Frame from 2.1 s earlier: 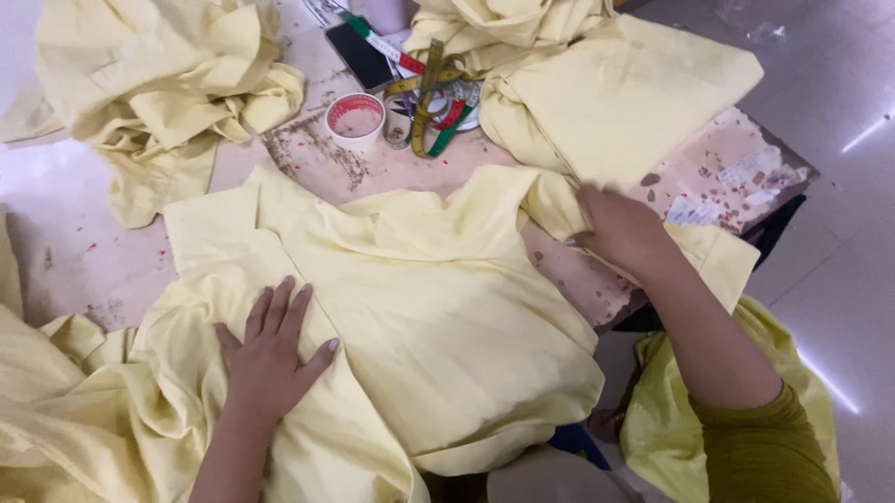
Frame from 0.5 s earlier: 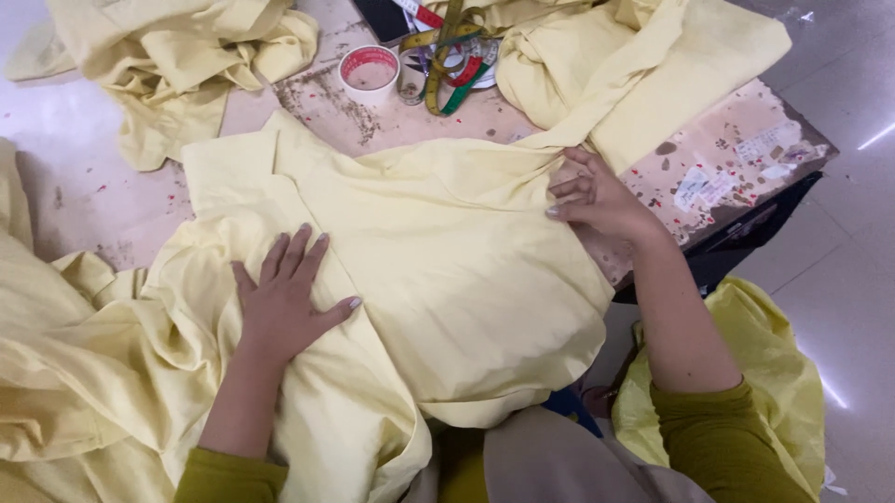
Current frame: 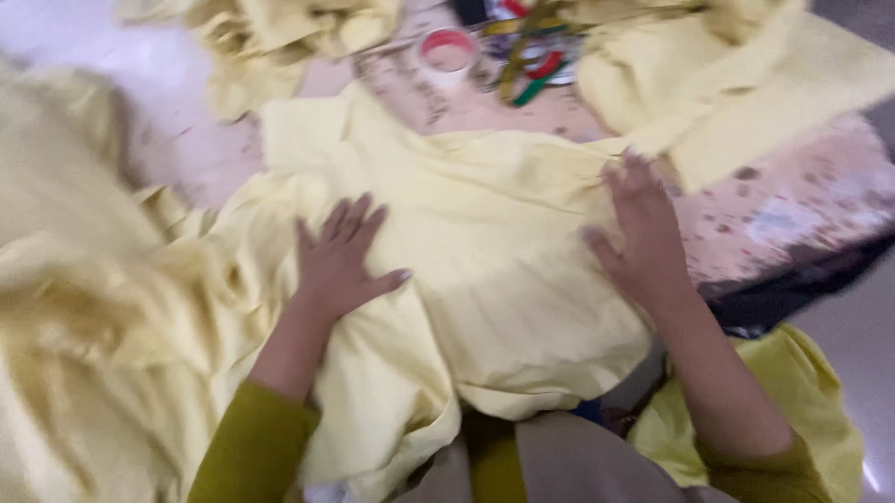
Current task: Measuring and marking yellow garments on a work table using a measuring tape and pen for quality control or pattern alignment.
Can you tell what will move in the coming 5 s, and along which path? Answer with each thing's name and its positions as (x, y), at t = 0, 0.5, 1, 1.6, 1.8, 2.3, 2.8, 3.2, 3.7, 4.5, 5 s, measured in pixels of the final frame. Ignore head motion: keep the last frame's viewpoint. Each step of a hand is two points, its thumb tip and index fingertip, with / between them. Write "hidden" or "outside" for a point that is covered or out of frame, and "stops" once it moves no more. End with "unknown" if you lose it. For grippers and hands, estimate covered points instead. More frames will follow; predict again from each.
pale yellow collared shirt: (427, 265) (406, 268) (402, 259) (408, 262) (409, 263) (410, 261) (421, 272) (451, 253) (451, 253) (463, 266) (457, 263)
left hand: (407, 275)/(385, 210) (403, 273)/(375, 205) (411, 281)/(373, 205) (439, 331)/(426, 350) (437, 338)/(429, 345) (444, 339)/(432, 340) (448, 351)/(441, 325) (147, 340)/(114, 336) (71, 341)/(65, 344) (254, 316)/(220, 311) (261, 329)/(237, 318)
right hand: (587, 227)/(603, 169) (463, 223)/(449, 203) (367, 188)/(350, 168) (377, 187)/(356, 167) (377, 187)/(356, 167) (378, 187)/(357, 167) (329, 239)/(323, 191) (385, 196)/(384, 151) (387, 195)/(388, 150) stops

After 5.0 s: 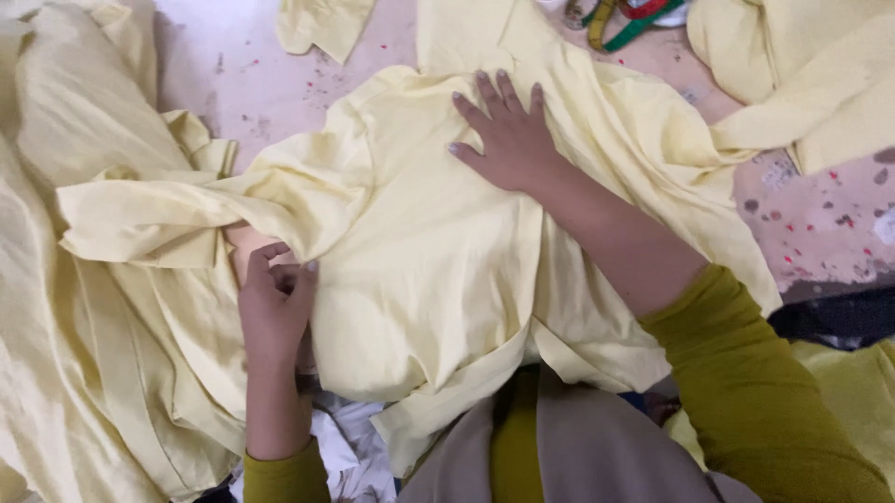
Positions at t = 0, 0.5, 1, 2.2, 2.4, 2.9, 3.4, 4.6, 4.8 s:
pale yellow collared shirt: (510, 224) (510, 226) (516, 223) (511, 223) (510, 219) (492, 207) (490, 215) (500, 211) (499, 212)
left hand: (309, 266)/(287, 253) (534, 384)/(532, 370) (527, 228)/(536, 178) (537, 297)/(506, 189) (535, 297)/(508, 190) (536, 291)/(504, 187) (519, 223)/(503, 180) (507, 232)/(488, 175) (507, 231)/(488, 175)
right hand: (450, 145)/(457, 94) (449, 145)/(455, 94) (549, 105)/(561, 116) (605, 113)/(643, 60) (541, 183)/(543, 121) (482, 83)/(476, 68) (483, 111)/(481, 56) (724, 193)/(741, 138) (737, 172)/(753, 126)

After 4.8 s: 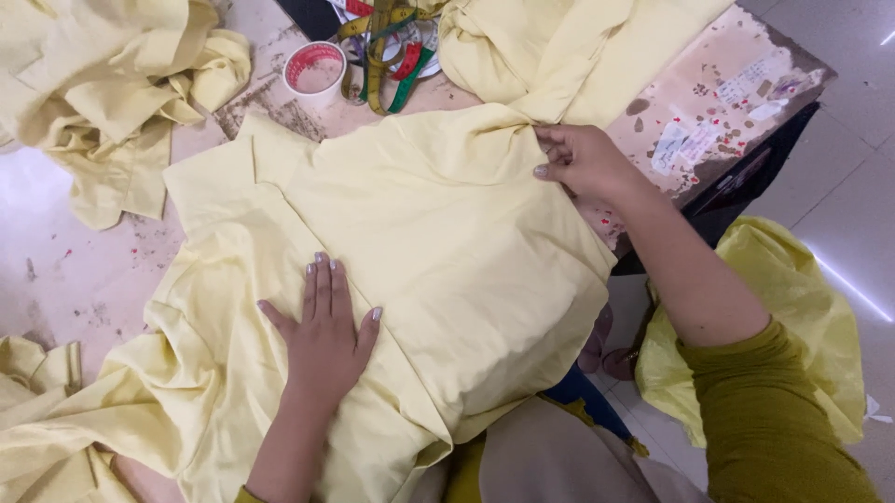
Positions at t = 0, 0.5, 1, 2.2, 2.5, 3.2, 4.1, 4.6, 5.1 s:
multicolored measuring tape: (387, 49) (387, 49) (387, 49) (387, 49) (387, 49) (387, 49) (387, 49) (357, 38) (201, 81)
left hand: (374, 308)/(336, 265) (375, 311)/(336, 266) (119, 450)/(126, 440) outside (289, 459)/(274, 431) (391, 359)/(383, 363) (438, 368)/(376, 316) (415, 368)/(369, 322) (397, 376)/(345, 332)
right hand: (535, 171)/(530, 129) (534, 183)/(541, 169) (290, 342)/(263, 286) (286, 288)/(280, 272) (319, 265)/(313, 252) (367, 260)/(366, 257) (357, 270)/(350, 271) (391, 74)/(376, 54) (226, 19)/(261, 54)

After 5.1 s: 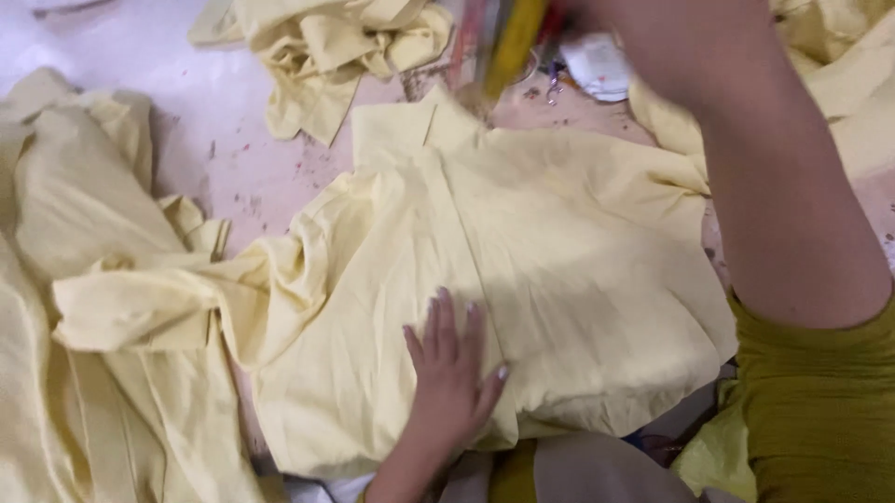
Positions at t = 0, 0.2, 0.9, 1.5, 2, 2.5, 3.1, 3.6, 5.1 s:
multicolored measuring tape: (510, 49) (465, 222) (459, 261) (554, 337) (486, 335) (515, 483) (440, 480) (444, 461) (547, 290)
left hand: (505, 366)/(475, 307) (445, 367)/(444, 331) (329, 413)/(341, 389) (332, 419)/(325, 382) (214, 446)/(200, 451) unknown
right hand: (562, 4)/(565, 42) (465, 199)/(461, 149) (539, 267)/(535, 260) (638, 266)/(604, 265) (514, 366)/(480, 321) (547, 425)/(503, 364) (297, 367)/(310, 358) (282, 366)/(284, 357) (718, 251)/(710, 214)

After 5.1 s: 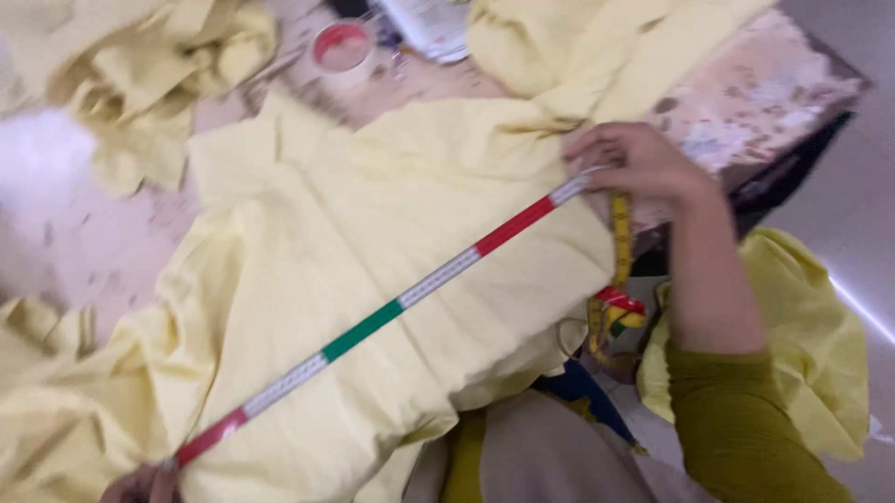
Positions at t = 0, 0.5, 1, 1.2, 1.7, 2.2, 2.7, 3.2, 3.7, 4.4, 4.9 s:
pale yellow collared shirt: (357, 286) (357, 286) (357, 286) (357, 286) (365, 289) (370, 293) (374, 292) (370, 297) (377, 292) (365, 296) (354, 292)
multicolored measuring tape: (447, 272) (462, 259) (403, 304) (485, 378) (471, 371) (474, 367) (478, 369) (483, 374) (578, 161) (580, 284) (324, 277)
right hand: (581, 188)/(565, 155) (590, 182)/(568, 144) (551, 255)/(544, 252) (375, 415)/(304, 323) (353, 241)/(359, 222) (356, 241)/(363, 216) (329, 221)/(347, 219) (437, 196)/(447, 194) (558, 196)/(562, 173) (451, 196)/(456, 212) (324, 280)/(338, 269)

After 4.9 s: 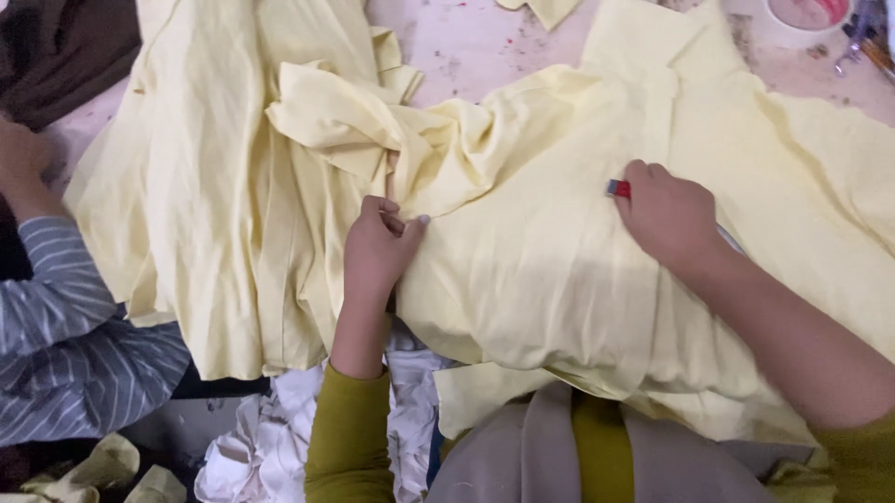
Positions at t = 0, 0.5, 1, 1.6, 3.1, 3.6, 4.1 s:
multicolored measuring tape: (622, 190) (622, 188) (628, 185) (584, 315) (748, 277) (788, 282) (530, 249)
left hand: (424, 225)/(399, 217) (411, 222)/(399, 217) (405, 225)/(395, 206) (404, 230)/(393, 206) unknown
right hand: (623, 193)/(638, 193) (625, 192)/(639, 194) (625, 191)/(643, 194) (418, 229)/(419, 210) outside outside outside

